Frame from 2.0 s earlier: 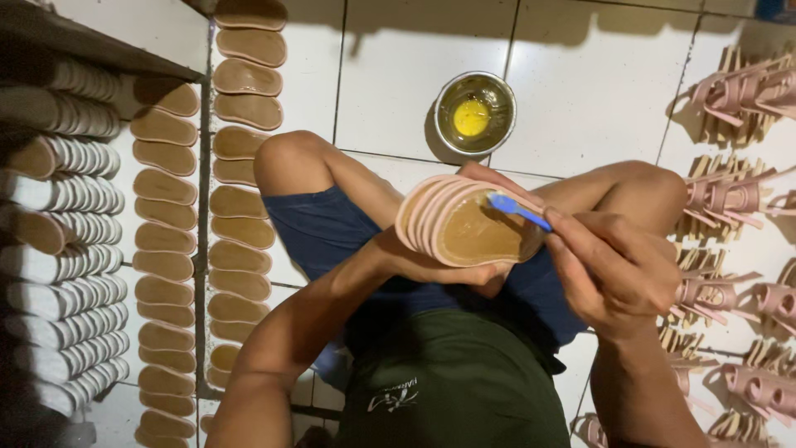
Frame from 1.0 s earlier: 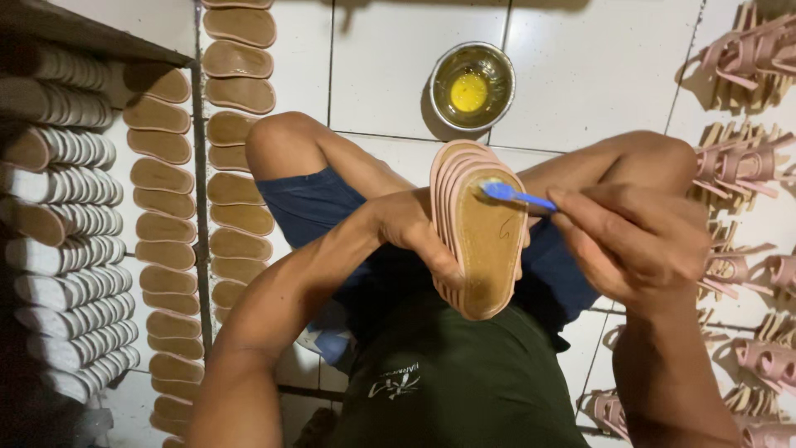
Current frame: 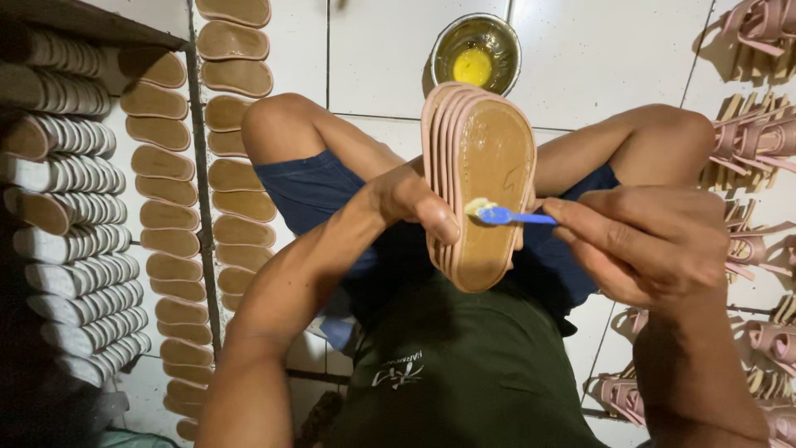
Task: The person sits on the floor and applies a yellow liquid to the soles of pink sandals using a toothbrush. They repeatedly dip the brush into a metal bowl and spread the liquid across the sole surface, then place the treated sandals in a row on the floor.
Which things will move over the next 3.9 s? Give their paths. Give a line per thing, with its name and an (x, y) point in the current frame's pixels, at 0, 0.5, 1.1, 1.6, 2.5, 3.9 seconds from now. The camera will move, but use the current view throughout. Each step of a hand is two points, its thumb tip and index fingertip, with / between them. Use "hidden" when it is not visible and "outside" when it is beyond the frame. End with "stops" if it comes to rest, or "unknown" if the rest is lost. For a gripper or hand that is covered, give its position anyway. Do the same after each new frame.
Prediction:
blue toothbrush: (512, 217) (522, 216) (570, 176) (549, 141) (224, 307) (264, 361)
stack of pink-edged soles: (480, 187) (485, 203) (415, 207) (362, 179) (187, 428) (199, 441)
tan sandal sole: (493, 193) (497, 209) (429, 209) (372, 168) (211, 336) (244, 400)
left hand: (444, 228)/(477, 209) (445, 240)/(484, 218) (474, 221)/(454, 154) (397, 220)/(393, 144) (193, 421)/(203, 397) (198, 424)/(216, 408)
right hand: (558, 218)/(552, 195) (570, 222)/(568, 197) (608, 214)/(617, 190) (510, 181)/(504, 138) (244, 327)/(257, 331) (269, 371)/(266, 363)

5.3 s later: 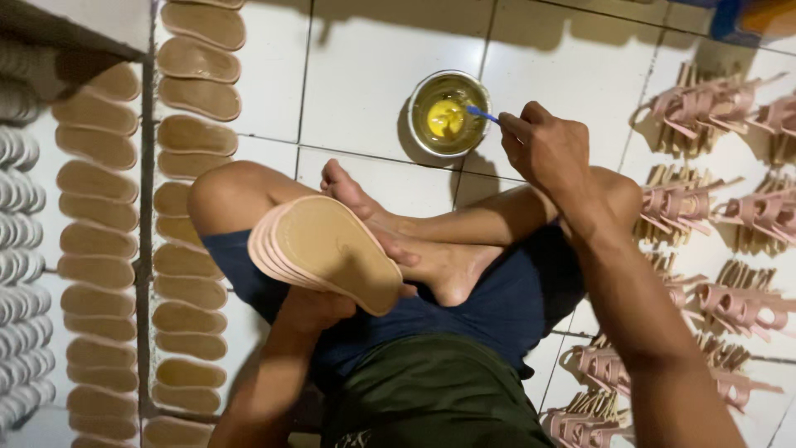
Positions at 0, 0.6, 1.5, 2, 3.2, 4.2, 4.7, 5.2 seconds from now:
blue toothbrush: (483, 115) (524, 229) (523, 240) (462, 267) (461, 298) (469, 293) (470, 287) (474, 317)
stack of pink-edged soles: (327, 253) (446, 253) (467, 303) (415, 275) (432, 256) (444, 278) (448, 295) (433, 256)
tan sandal sole: (338, 255) (459, 252) (478, 307) (433, 266) (450, 265) (452, 291) (454, 306) (442, 262)
left hand: (323, 246)/(367, 214) (418, 296)/(478, 229) (441, 368)/(492, 302) (473, 284)/(412, 231) (456, 320)/(472, 285) (450, 348)/(486, 318) (439, 359)/(478, 324) (442, 289)/(445, 245)
right hand: (514, 135)/(508, 127) (578, 235)/(582, 224) (560, 245)/(560, 230) (504, 285)/(511, 263) (510, 288)/(507, 275) (512, 284)/(506, 272) (523, 293)/(517, 272) (516, 312)/(510, 297)

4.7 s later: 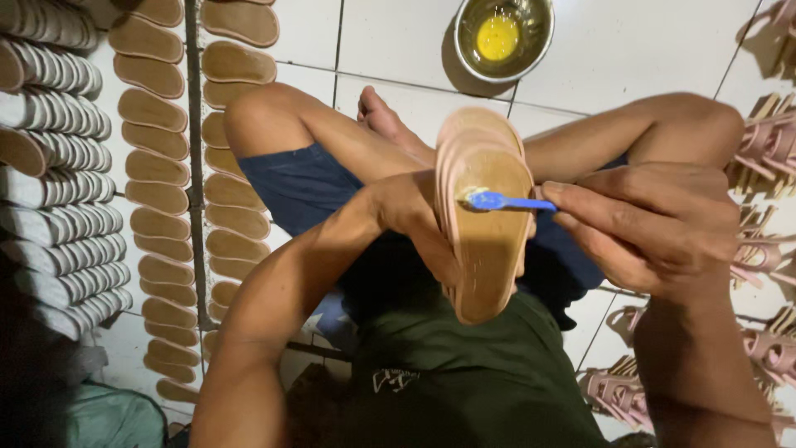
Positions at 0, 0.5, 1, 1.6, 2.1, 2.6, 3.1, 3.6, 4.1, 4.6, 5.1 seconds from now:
blue toothbrush: (507, 202) (510, 239) (569, 173) (558, 195) (260, 202) (205, 338) (223, 327) (227, 220) (472, 57) (517, 39) (591, 124)
stack of pink-edged soles: (483, 217) (470, 179) (396, 201) (369, 194) (220, 274) (218, 400) (231, 404) (267, 278) (437, 188) (365, 133) (457, 155)
tan sandal sole: (489, 230) (481, 189) (419, 202) (382, 194) (204, 257) (220, 383) stops
tan sandal sole: hidden hidden hidden hidden hidden hidden hidden (272, 283) (443, 188) (371, 133) (468, 158)
left hand: (468, 283)/(515, 250) (478, 216)/(484, 167) (461, 206)/(411, 148) (378, 174)/(392, 131) (241, 283)/(234, 252) (229, 387)/(229, 386) (238, 386)/(214, 396) (280, 274)/(315, 265) (423, 219)/(478, 159) (388, 180)/(410, 99) (431, 204)/(501, 134)
right hand: (570, 211)/(565, 182) (560, 236)/(554, 217) (605, 209)/(616, 181) (566, 213)/(548, 189) (273, 242)/(272, 237) (214, 346)/(218, 340) (236, 333)/(240, 328) (246, 246)/(227, 219) (491, 87)/(487, 64) (543, 61)/(539, 50) (664, 129)/(660, 97)

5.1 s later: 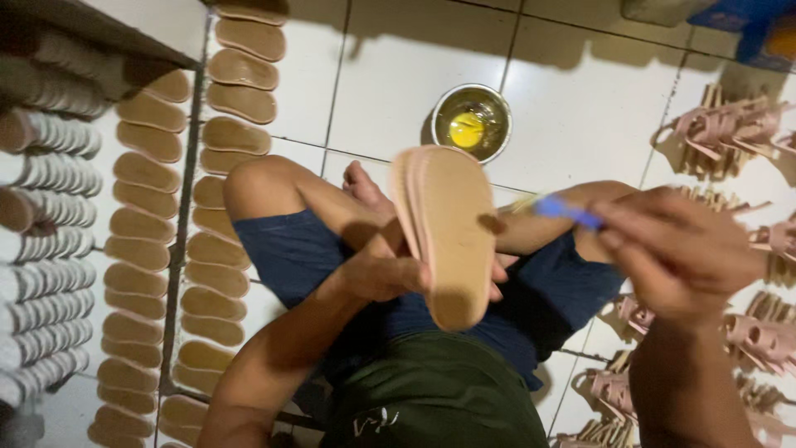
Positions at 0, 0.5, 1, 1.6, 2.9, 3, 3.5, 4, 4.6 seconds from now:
blue toothbrush: (562, 210) (499, 279) (546, 240) (512, 238) (475, 285) (495, 279) (487, 271) (493, 291) (492, 271)
stack of pink-edged soles: (448, 234) (468, 241) (467, 275) (438, 266) (471, 268) (467, 271) (475, 287) (467, 280) (468, 265)
tan sandal sole: (458, 236) (476, 243) (482, 278) (449, 266) (478, 278) (475, 281) (481, 296) (471, 288) (474, 271)
left hand: (425, 279)/(486, 216) (432, 282)/(493, 249) (461, 345)/(494, 256) (490, 269)/(448, 218) (477, 328)/(512, 277) (472, 330)/(509, 290) (452, 343)/(500, 314) (436, 333)/(477, 312) (438, 320)/(471, 298)
right hand: (622, 219)/(617, 193) (542, 277)/(532, 262) (579, 247)/(585, 228) (537, 263)/(542, 246) (528, 286)/(517, 267) (529, 277)/(521, 262) (533, 278)/(528, 262) (539, 291)/(532, 280) (539, 276)/(532, 262)

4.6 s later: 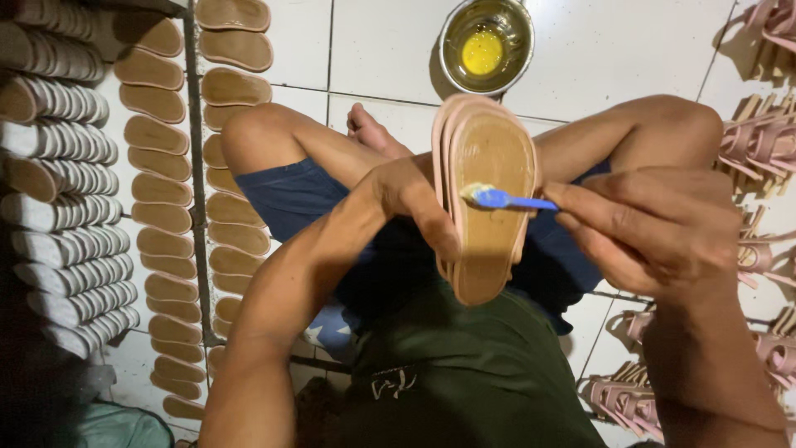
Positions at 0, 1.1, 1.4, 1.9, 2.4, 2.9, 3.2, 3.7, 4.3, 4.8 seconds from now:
blue toothbrush: (510, 200) (669, 168) (565, 141) (561, 214) (522, 195) (357, 47) (92, 12) (63, 36) (335, 47) (487, 40)
stack of pink-edged soles: (485, 199) (423, 138) (452, 180) (458, 172) (445, 174) (284, 133) (108, 151) (88, 149) (333, 135) (347, 151)
tan sandal sole: (493, 205) (444, 128) (475, 188) (444, 180) (415, 181) (161, 109) outside outside hidden hidden
left hand: (453, 262)/(490, 236) (492, 195)/(483, 92) (521, 180)/(486, 111) (484, 240)/(488, 105) (465, 233)/(492, 167) (290, 140)/(292, 112) (80, 135)/(110, 116) (55, 136)/(99, 116) (275, 148)/(350, 105) (363, 199)/(385, 118)
right hand: (566, 202)/(557, 185) (679, 201)/(679, 184) (589, 182)/(604, 154) (579, 222)/(578, 197) (552, 210)/(556, 176) (354, 103)/(354, 103) (112, 56)/(124, 65) (31, 44)/(60, 49) (335, 90)/(328, 68) (506, 53)/(502, 41)

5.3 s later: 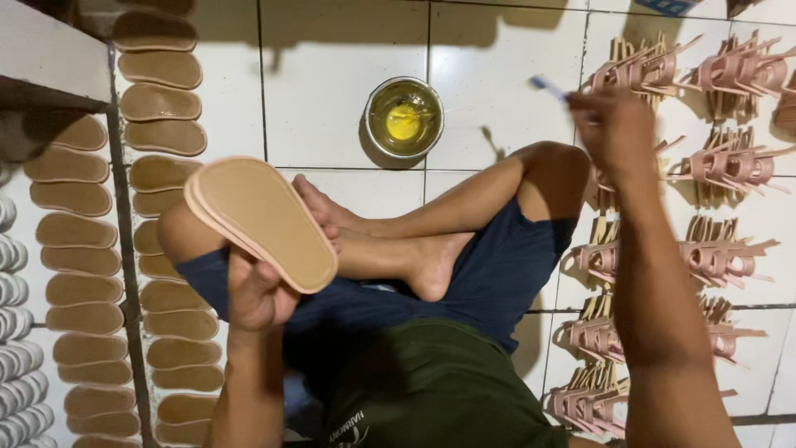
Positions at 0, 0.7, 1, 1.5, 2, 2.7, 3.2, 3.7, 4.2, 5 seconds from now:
blue toothbrush: (551, 90) (389, 111) (399, 104) (410, 138) (394, 220) (445, 215) (413, 119) (476, 183) (463, 180) (432, 233)
stack of pink-edged soles: (264, 224) outside (484, 177) (316, 219) (368, 235) (388, 279) (279, 243) (373, 213) (388, 228) (411, 249)
left hand: (269, 267)/(284, 192) outside (473, 247)/(511, 178) (305, 253)/(310, 165) (335, 285)/(340, 173) (368, 348)/(369, 204) (334, 227)/(289, 181) (428, 201)/(349, 177) (416, 224)/(356, 187) (434, 299)/(444, 226)
right hand: (569, 107)/(568, 98) (411, 125)/(408, 110) (430, 121)/(427, 107) (445, 155)/(432, 134) (438, 222)/(429, 210) (484, 218)/(480, 201) (429, 130)/(426, 124) (507, 201)/(507, 186) (483, 212)/(484, 194) (471, 242)/(461, 226)

